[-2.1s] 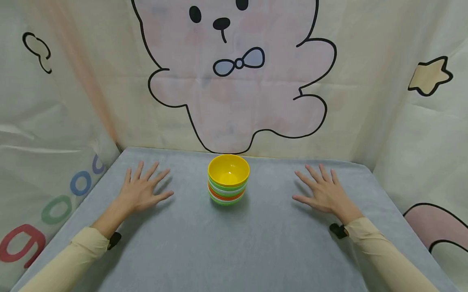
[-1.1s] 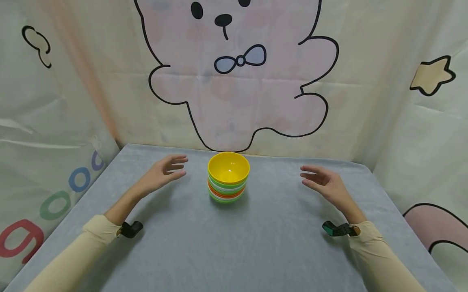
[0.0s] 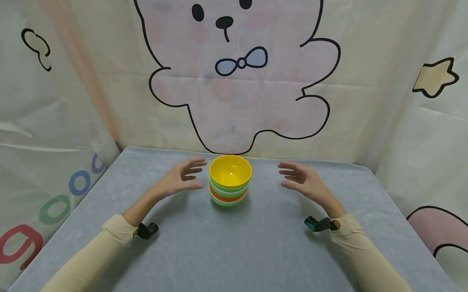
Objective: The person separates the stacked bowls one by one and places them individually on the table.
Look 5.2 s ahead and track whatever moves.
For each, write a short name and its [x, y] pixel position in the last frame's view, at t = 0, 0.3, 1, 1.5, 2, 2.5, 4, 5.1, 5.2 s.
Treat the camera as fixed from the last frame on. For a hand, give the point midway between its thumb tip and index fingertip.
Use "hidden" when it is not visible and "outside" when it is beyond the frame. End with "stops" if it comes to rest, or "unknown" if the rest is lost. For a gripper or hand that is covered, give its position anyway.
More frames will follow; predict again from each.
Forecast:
yellow plastic bowl: [230, 171] [230, 171] [230, 171] [231, 171] [231, 171] [232, 168] [268, 157] [263, 163] [263, 163]
left hand: [207, 172] [214, 173] [224, 173] [224, 173] [224, 173] [224, 173] [228, 172] stops
right hand: [285, 174] [273, 172] [249, 171] [236, 169] [235, 170] [238, 166] [275, 156] [270, 162] [270, 162]

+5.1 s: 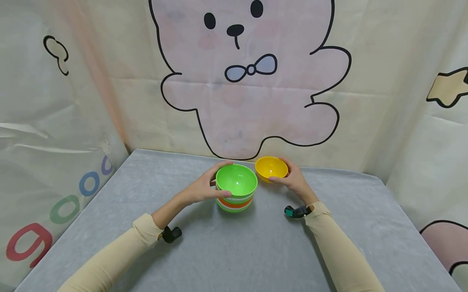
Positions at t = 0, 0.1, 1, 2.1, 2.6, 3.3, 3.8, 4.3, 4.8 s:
right hand: [278, 168] [278, 169] [287, 168] [288, 165] [283, 170] [274, 175] [264, 176] [254, 178] [245, 179]

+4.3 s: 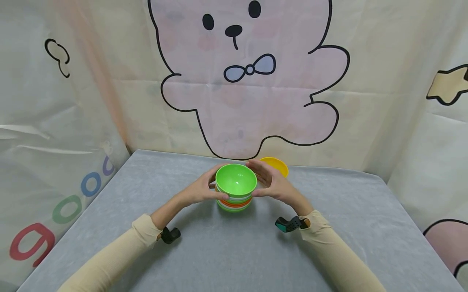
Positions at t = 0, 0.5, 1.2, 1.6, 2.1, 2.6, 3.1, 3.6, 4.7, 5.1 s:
green plastic bowl: [236, 180] [236, 180] [236, 180] [236, 179] [239, 177] [250, 168] [268, 167] [282, 173] [305, 177] [310, 177]
right hand: [253, 177] [244, 179] [241, 180] [240, 179] [244, 175] [255, 168] [273, 168] [288, 173] [312, 177] [316, 178]

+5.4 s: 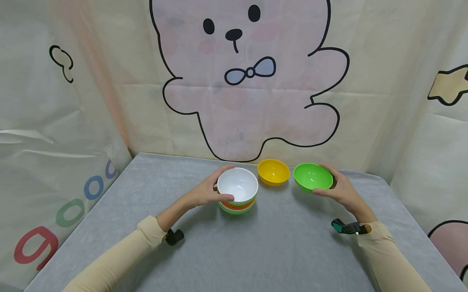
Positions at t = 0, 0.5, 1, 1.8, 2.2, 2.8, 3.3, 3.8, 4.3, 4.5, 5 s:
right hand: [319, 177] [319, 177] [317, 175] [317, 176] [323, 176] [326, 177] [323, 173] [312, 171] [298, 174] [293, 174] [282, 176]

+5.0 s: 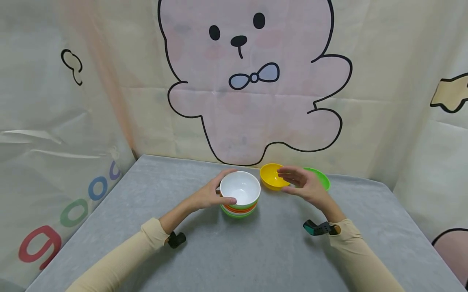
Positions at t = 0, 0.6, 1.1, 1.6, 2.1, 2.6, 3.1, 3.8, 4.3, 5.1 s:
white plastic bowl: [240, 188] [240, 188] [240, 188] [240, 188] [240, 188] [241, 188] [241, 188] [242, 187] [248, 179] [281, 174]
right hand: [284, 180] [270, 182] [260, 184] [251, 186] [248, 187] [247, 187] [246, 188] [247, 186] [253, 179] [288, 174]

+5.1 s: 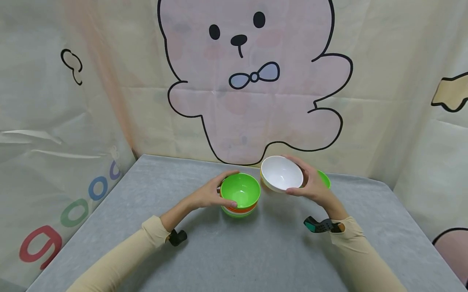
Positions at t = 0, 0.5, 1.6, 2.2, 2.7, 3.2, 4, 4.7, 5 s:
white plastic bowl: [282, 174] [292, 183] [313, 190] [334, 191] [346, 191] [356, 191] [355, 187] stops
right hand: [288, 174] [299, 183] [319, 191] [341, 193] [354, 193] [364, 192] [363, 188] [360, 187] [359, 188]

